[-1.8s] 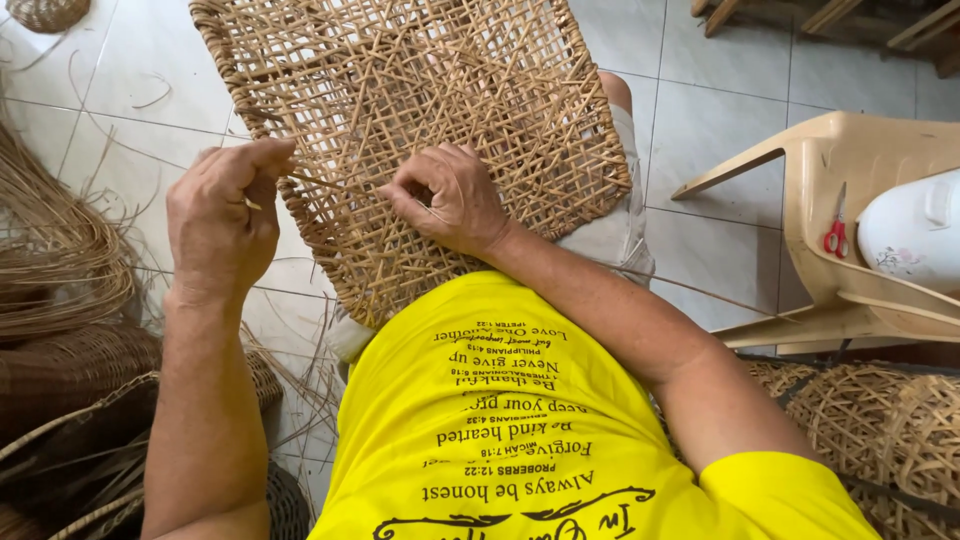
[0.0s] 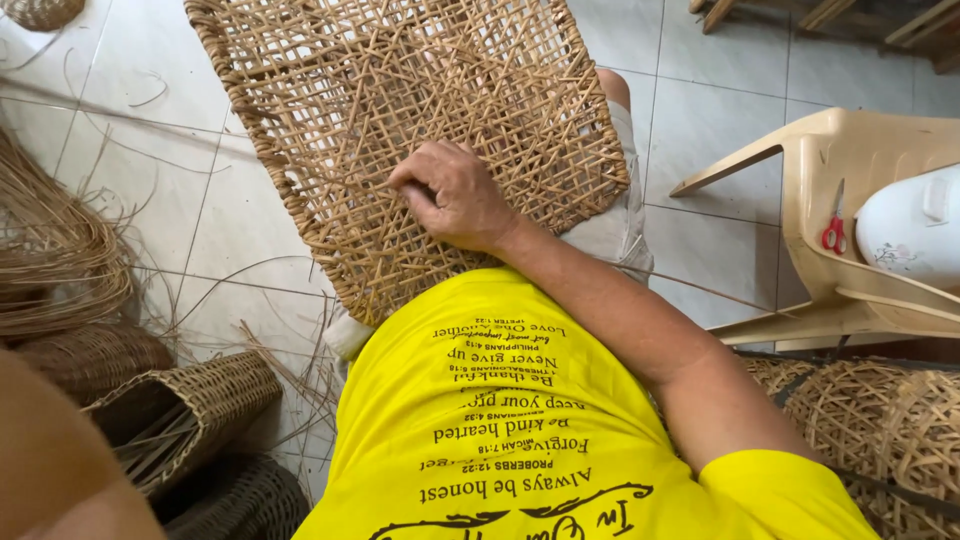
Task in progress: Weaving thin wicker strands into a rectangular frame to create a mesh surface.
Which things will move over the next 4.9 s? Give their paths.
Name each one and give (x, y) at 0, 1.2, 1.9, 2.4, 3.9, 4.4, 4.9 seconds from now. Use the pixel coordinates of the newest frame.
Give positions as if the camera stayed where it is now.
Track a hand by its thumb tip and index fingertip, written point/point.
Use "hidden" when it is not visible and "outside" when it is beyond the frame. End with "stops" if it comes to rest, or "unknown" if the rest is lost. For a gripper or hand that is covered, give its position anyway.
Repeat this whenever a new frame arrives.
thin wicker strand: hidden (342, 196) (307, 179) (318, 182) (211, 152) (214, 146) (219, 138)
right hand: (405, 187)/(395, 189) (394, 190)/(400, 190) (402, 197)/(394, 189) (401, 201)/(394, 198) (403, 205)/(400, 207) (376, 140)/(352, 129) (366, 177)/(287, 164)

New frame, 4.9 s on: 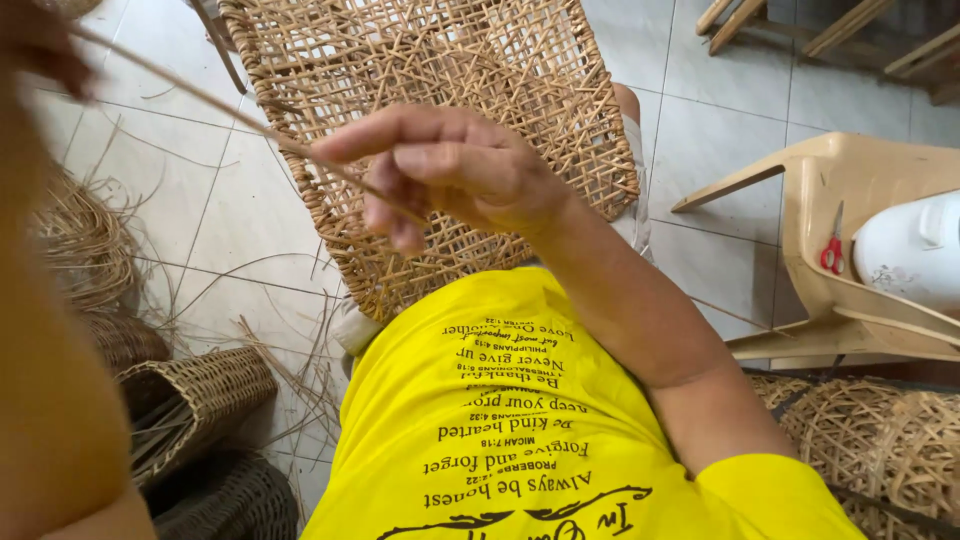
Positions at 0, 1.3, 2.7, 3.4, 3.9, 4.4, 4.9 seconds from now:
thin wicker strand: (255, 125) (491, 160) (469, 281) (444, 288) (483, 234) (499, 237) (486, 238)
left hand: (26, 45)/(87, 85) (350, 122)/(379, 111) (388, 231)/(386, 221) (390, 235)/(388, 226) (388, 235)/(389, 223) (392, 235)/(391, 222) (353, 199)/(354, 187)
right hand: (401, 167)/(327, 150) (412, 144)/(396, 118) (404, 205)/(385, 206) (381, 213)/(374, 211) (393, 181)/(379, 180) (403, 181)/(390, 175) (411, 181)/(401, 177)

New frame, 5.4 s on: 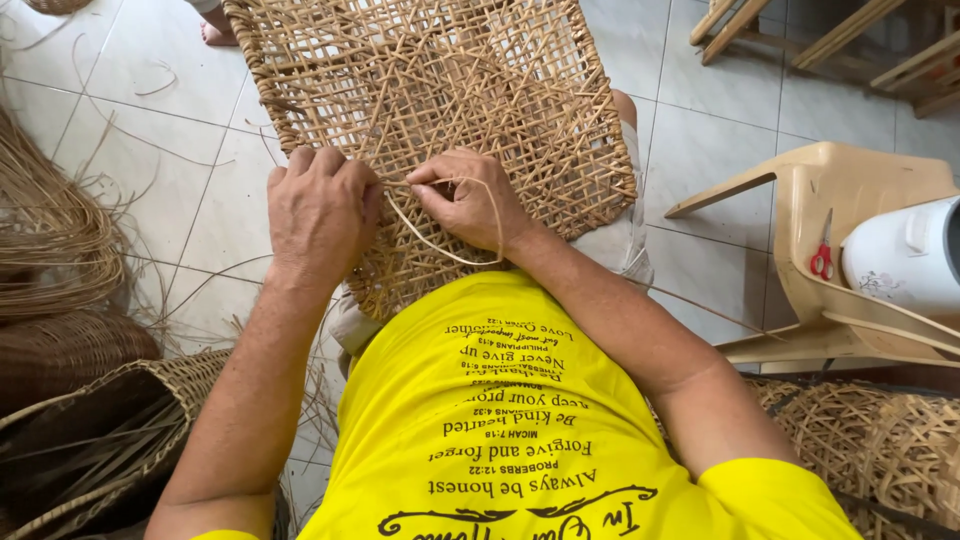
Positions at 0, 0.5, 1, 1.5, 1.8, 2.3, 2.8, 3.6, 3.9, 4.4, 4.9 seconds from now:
thin wicker strand: (487, 252) (432, 253) (410, 232) (408, 221) (378, 203) (345, 169) (338, 168) (192, 104) (313, 163) (224, 69) (222, 58)
left hand: (372, 186)/(363, 190) (333, 174)/(327, 185) (371, 219)/(375, 205) (438, 267)/(425, 235) (440, 235)/(442, 223) (342, 197)/(342, 183) (315, 159)/(308, 162) (82, 74)/(10, 43) (307, 133)/(258, 72) (283, 98)/(300, 108) (245, 73)/(275, 79)
right hand: (415, 189)/(405, 182) (386, 193)/(383, 186) (401, 190)/(402, 183) (395, 189)/(389, 185) (392, 236)/(390, 189) (391, 198)/(395, 188) (390, 197)/(391, 192) (393, 193)/(394, 191) (390, 194)/(393, 190) (387, 193)/(391, 187) (388, 192)/(384, 186)

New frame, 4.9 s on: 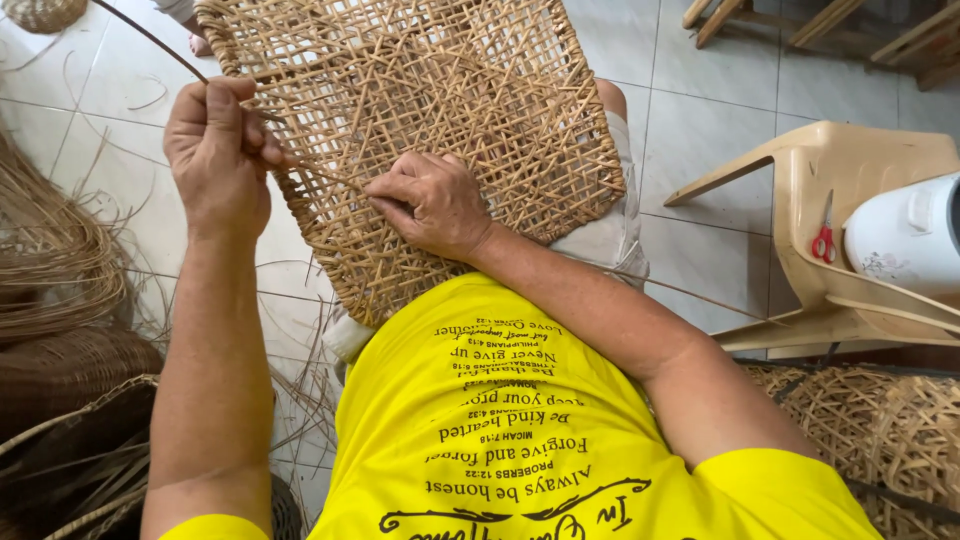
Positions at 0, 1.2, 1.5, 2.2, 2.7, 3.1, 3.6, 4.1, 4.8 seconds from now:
rectangular woven wicker frame: (418, 127) (419, 123) (418, 122) (422, 129) (422, 129) (422, 129) (418, 108) (459, 112) (487, 113)
thin wicker strand: (195, 72) (119, 196) (146, 98) (236, 170) (120, 142) (123, 216) (176, 234) (196, 203) (213, 179)
left hand: (219, 86)/(250, 90) (278, 160)/(301, 172) (266, 148)/(298, 175) (286, 133)/(269, 156) (275, 137)/(269, 157) (250, 167)/(251, 175) (272, 151)/(269, 160) (341, 135)/(334, 144) (325, 134)/(309, 153)
right hand: (374, 197)/(370, 192) (388, 195)/(374, 190) (389, 200)/(367, 195) (411, 184)/(395, 168) (423, 169)/(416, 157) (505, 133)/(497, 114) (583, 103)/(617, 63) (608, 137)/(640, 102) (605, 119)/(663, 58)

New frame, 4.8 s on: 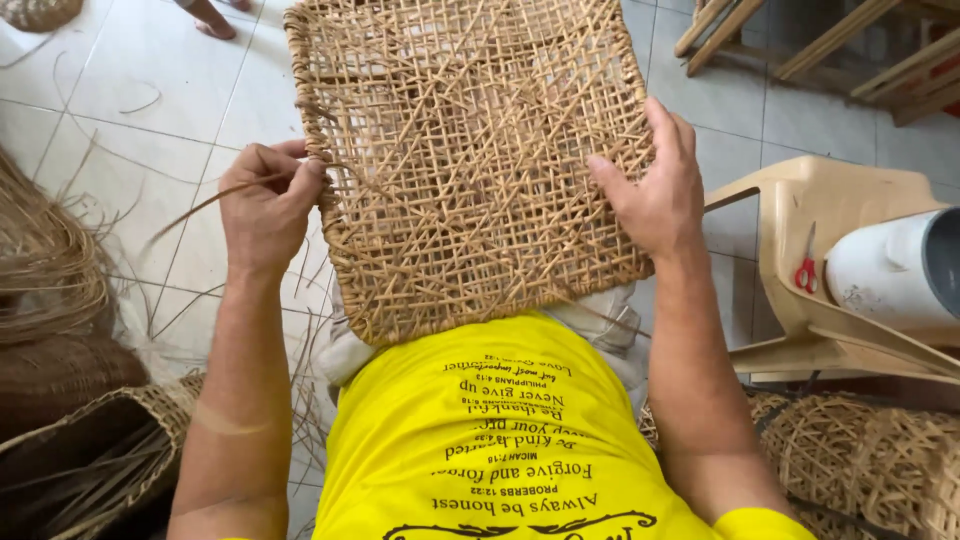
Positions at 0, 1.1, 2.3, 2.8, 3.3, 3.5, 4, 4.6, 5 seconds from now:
rectangular woven wicker frame: (480, 150) (455, 157) (455, 157) (455, 157) (455, 157) (455, 157) (455, 157) (472, 170) (471, 172)
thin wicker strand: (202, 206) (216, 263) (354, 278) (423, 300) (445, 297) (452, 299) (456, 303) (450, 342) (453, 346)
left hand: (318, 161)/(301, 180) (91, 262)/(102, 246) (330, 254)/(307, 209) (343, 274)/(350, 244) (354, 267)/(367, 242) (347, 273)/(377, 252) (347, 275)/(361, 240) (400, 262)/(408, 236) (405, 264)/(413, 242)
right hand: (596, 157)/(653, 100) (344, 299)/(311, 253) (374, 317)/(346, 310) (380, 291)/(355, 281) (390, 274)/(373, 257) (402, 282)/(378, 265) (415, 287)/(391, 273) (420, 332)/(396, 320) (414, 337)/(390, 320)

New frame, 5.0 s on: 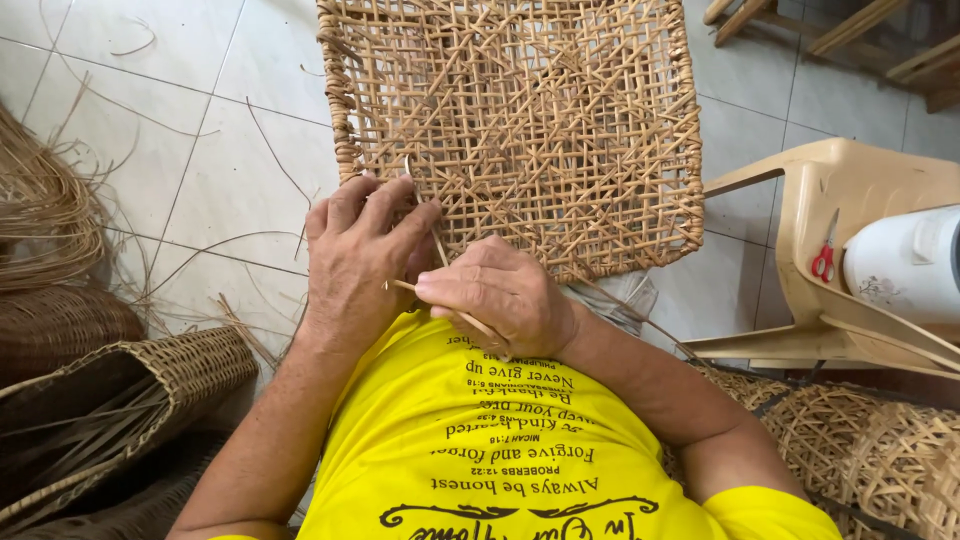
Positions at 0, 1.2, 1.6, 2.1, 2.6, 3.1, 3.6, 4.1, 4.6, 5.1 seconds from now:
rectangular woven wicker frame: (511, 132) (489, 144) (482, 141) (479, 133) (481, 135) (482, 134) (487, 135) (492, 134) (498, 139) (505, 139)
thin wicker strand: (477, 324) (496, 229) (454, 255) (454, 268) (492, 243) (476, 243) (462, 255) (490, 240) (501, 252) (507, 252)
left hand: (422, 232)/(433, 209) (443, 239)/(431, 213) (436, 236)/(434, 210) (430, 233)/(430, 221) (428, 234)/(434, 221) (430, 235)/(435, 222) (431, 230)/(434, 218) (432, 233)/(435, 219) (424, 236)/(427, 212) (417, 228)/(431, 210)
right hand: (436, 312)/(411, 292) (417, 153)/(407, 136) (415, 156)/(396, 141) (419, 173)/(395, 163) (418, 158)/(402, 159) (409, 158)/(397, 165) (401, 192)/(391, 184) (419, 174)/(409, 169) (436, 175)/(420, 178) (440, 172)/(426, 174)

